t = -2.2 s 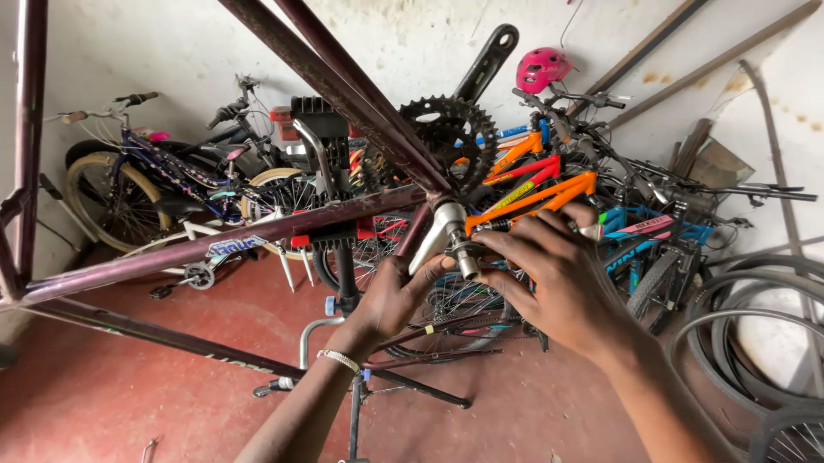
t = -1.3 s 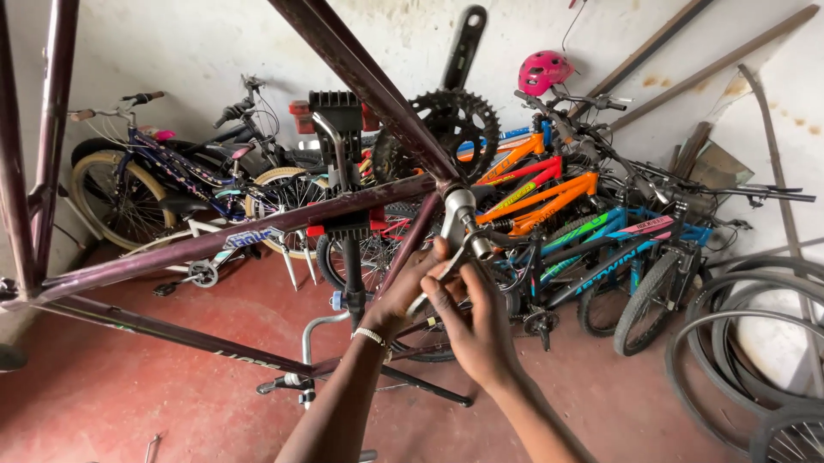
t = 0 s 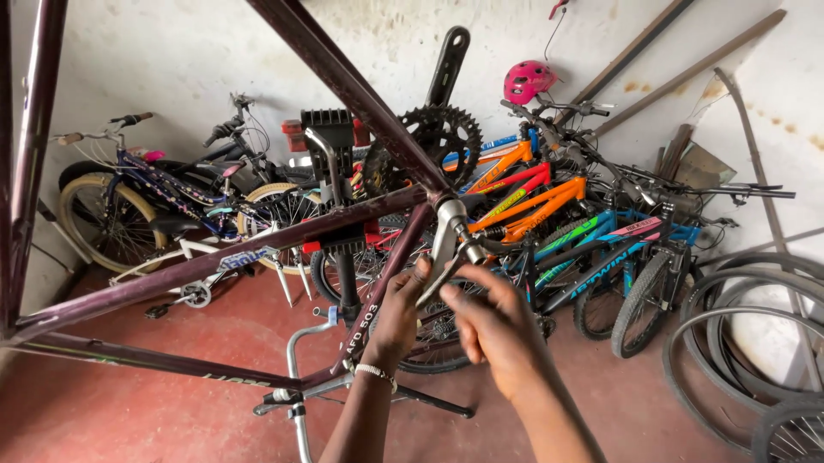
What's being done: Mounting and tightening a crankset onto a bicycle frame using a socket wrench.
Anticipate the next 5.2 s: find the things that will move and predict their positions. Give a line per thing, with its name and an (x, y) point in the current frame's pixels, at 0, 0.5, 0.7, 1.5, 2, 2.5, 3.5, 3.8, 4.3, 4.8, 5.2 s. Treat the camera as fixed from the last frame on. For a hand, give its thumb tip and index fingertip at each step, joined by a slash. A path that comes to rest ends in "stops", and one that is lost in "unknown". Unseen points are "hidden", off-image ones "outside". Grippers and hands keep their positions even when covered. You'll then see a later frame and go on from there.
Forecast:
socket wrench with flat dark handle: (447, 274) (426, 283) (472, 200) (441, 227) (441, 282) (505, 204) (443, 210) (468, 260) (469, 261) (476, 257) (474, 209)
left hand: (424, 263)/(455, 284) (441, 269)/(440, 288) (434, 270)/(448, 269) (430, 269)/(428, 295) (425, 268)/(447, 284) (425, 284)/(436, 274) (426, 290)/(437, 273) (420, 285)/(432, 272) (421, 288)/(436, 276) stops
right hand: (447, 291)/(440, 272) (459, 246)/(431, 311) (448, 243)/(437, 202) (421, 282)/(433, 228) (439, 287)/(426, 270) (434, 281)/(472, 207) (420, 300)/(434, 230) (451, 283)/(457, 264) (439, 283)/(448, 296) (443, 270)/(485, 219) (419, 282)/(466, 209)

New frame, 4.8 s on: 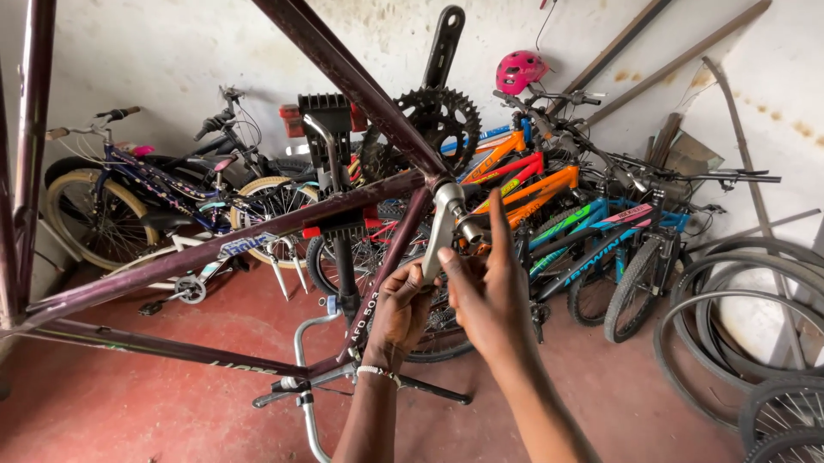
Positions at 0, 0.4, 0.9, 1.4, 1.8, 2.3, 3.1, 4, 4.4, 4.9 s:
socket wrench with flat dark handle: (479, 235) (478, 186) (510, 188) (478, 236) (438, 206) (434, 260) (481, 230) (464, 230) (458, 232) (461, 175)
left hand: (419, 266)/(432, 257) (419, 272)/(431, 264) (422, 268)/(436, 256) (418, 270)/(431, 260) (425, 272)/(436, 263) (422, 273)/(428, 260) (412, 266)/(424, 259) (447, 247)/(439, 279) (426, 240)/(464, 257) (425, 246)/(437, 289)
right hand: (448, 248)/(487, 199) (426, 258)/(470, 187) (434, 258)/(483, 193) (438, 256)/(485, 202) (424, 268)/(432, 217) (441, 271)/(437, 250) (458, 244)/(477, 201) (453, 229)/(447, 262) (436, 243)/(446, 255) (406, 230)/(439, 167)

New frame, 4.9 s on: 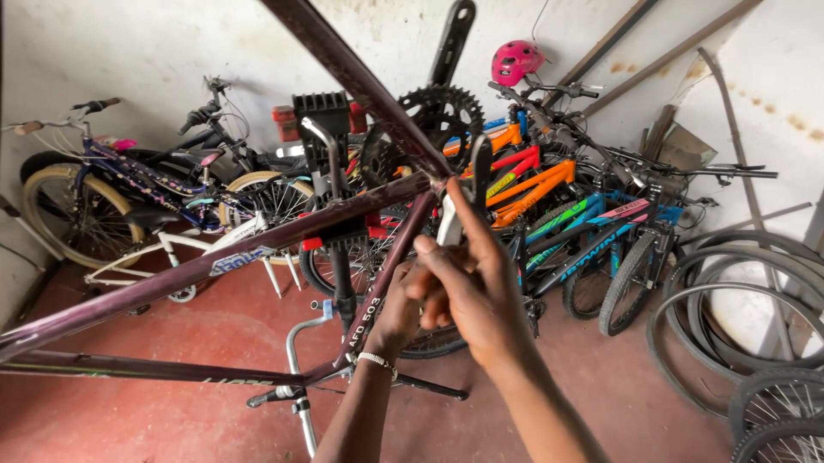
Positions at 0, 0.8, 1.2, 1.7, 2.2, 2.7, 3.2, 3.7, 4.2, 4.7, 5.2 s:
socket wrench with flat dark handle: (480, 186) (501, 216) (479, 239) (476, 241) (474, 242) (472, 242) (468, 248) (473, 239) (467, 241) (473, 242) (477, 243)
left hand: (435, 256)/(448, 301) (446, 253)/(412, 290) (440, 241)/(452, 278) (433, 236)/(459, 275) (434, 238)/(453, 272) (432, 237)/(447, 273) (434, 237)/(451, 272) (434, 238)/(452, 275) stops
right hand: (422, 248)/(454, 176) (492, 239)/(526, 215) (473, 251)/(455, 275) (466, 240)/(472, 229) (445, 239)/(461, 231) (450, 236)/(486, 222) (490, 214)/(468, 268) (460, 235)/(489, 218) (482, 221)/(470, 266) (453, 247)/(481, 240) (458, 247)/(475, 239)

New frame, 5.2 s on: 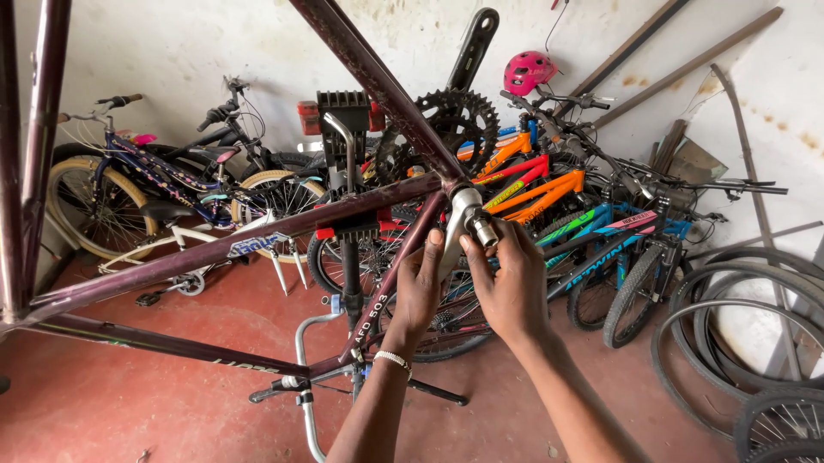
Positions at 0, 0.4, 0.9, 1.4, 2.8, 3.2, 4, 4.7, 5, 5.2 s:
socket wrench with flat dark handle: (483, 234) (482, 234) (483, 236) (483, 236) (468, 243) (474, 241) (457, 254) (419, 259) (400, 229) (407, 181)
silver crank arm: (455, 231) (455, 230) (456, 230) (454, 230) (455, 228) (456, 231) (454, 229) (422, 245) (390, 229) (372, 176)
left hand: (441, 231)/(458, 270) (439, 232)/(461, 268) (440, 233)/(461, 268) (439, 234)/(461, 268) (447, 245)/(462, 277) (448, 245)/(464, 270) (445, 247)/(461, 274) (423, 233)/(425, 264) (355, 232)/(383, 226) (400, 209)/(375, 138)
right hand: (464, 236)/(480, 230) (466, 239)/(477, 236) (469, 246)/(477, 238) (468, 241)/(477, 225) (461, 232)/(482, 205) (470, 233)/(486, 209) (462, 234)/(481, 235) (425, 261)/(430, 226) (408, 239)/(423, 207) (414, 198)/(431, 170)

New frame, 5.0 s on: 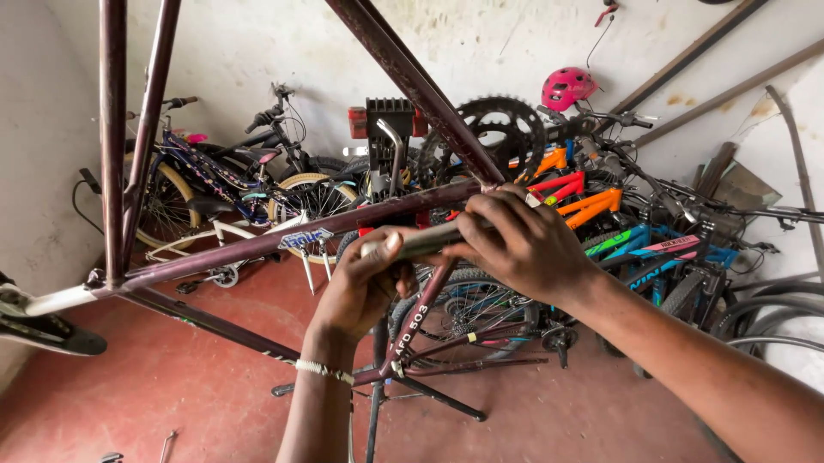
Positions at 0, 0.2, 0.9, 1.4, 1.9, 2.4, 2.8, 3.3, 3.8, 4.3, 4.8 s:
socket wrench with flat dark handle: (440, 238) (451, 192) (497, 180) (505, 148) (478, 160) (519, 193) (512, 215) (510, 208) (521, 201) (507, 210) (502, 198)
silver crank arm: (431, 238) (420, 187) (454, 163) (467, 162) (454, 174) (455, 198) (451, 200) (458, 197) (461, 199) (465, 198) (458, 199)
black chainring with crank arm: (484, 144) (485, 136) (493, 135) (490, 117) (501, 119) (494, 130) (497, 134) (498, 142) (498, 141) (502, 140) (504, 145)
left hand: (398, 238)/(424, 234) (446, 219)/(425, 151) (516, 136)/(480, 151) (442, 109)/(470, 146) (397, 77)/(413, 156) (363, 106)/(388, 124) (365, 103)/(383, 165) (388, 83)/(408, 159) (384, 88)/(398, 166) (396, 84)/(421, 166) (389, 93)/(418, 171)
right hand: (448, 248)/(464, 219) (456, 210)/(475, 183) (499, 175)/(508, 179) (493, 152)/(484, 128) (439, 118)/(464, 165) (517, 107)/(521, 157) (504, 122)/(507, 166) (503, 124)/(486, 165) (524, 136)/(499, 160) (475, 165)/(480, 172) (500, 196)/(500, 207)

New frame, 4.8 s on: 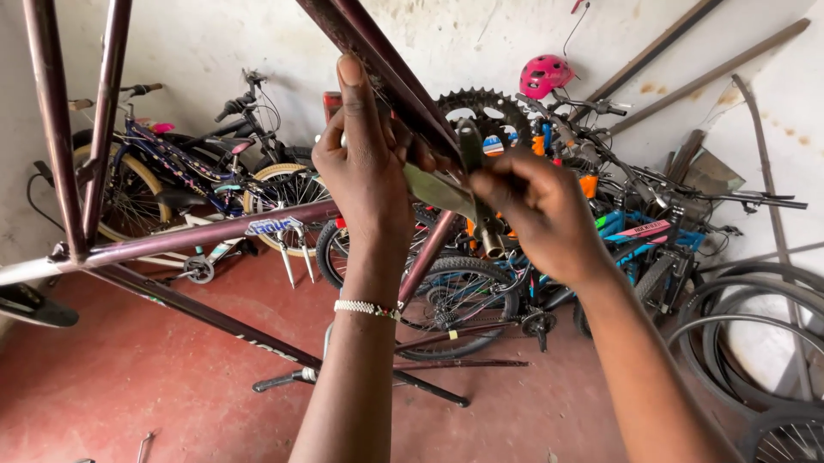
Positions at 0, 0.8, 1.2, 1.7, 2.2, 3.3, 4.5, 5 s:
socket wrench with flat dark handle: (476, 186) (447, 208) (441, 197) (464, 196) (443, 156) (497, 207) (528, 207) (485, 270)
silver crank arm: (427, 189) (427, 196) (423, 187) (420, 174) (425, 169) (442, 176) (448, 192) (445, 238)
black chainring with crank arm: (476, 131) (477, 134) (479, 130) (481, 115) (475, 99) (484, 118) (480, 112) (456, 145)
left hand: (348, 72)/(385, 159) (306, 123)/(360, 170) (330, 99)/(380, 158) (363, 61)/(385, 150) (351, 69)/(358, 153) (435, 151)/(432, 155) (406, 149)/(406, 188) (461, 242)/(422, 259)
right hand: (474, 185)/(475, 197) (510, 213)/(492, 201) (474, 210)/(469, 204) (437, 151)/(433, 216) (434, 134)/(470, 171) (546, 159)/(469, 149) (507, 218)/(574, 190) (480, 254)/(477, 264)

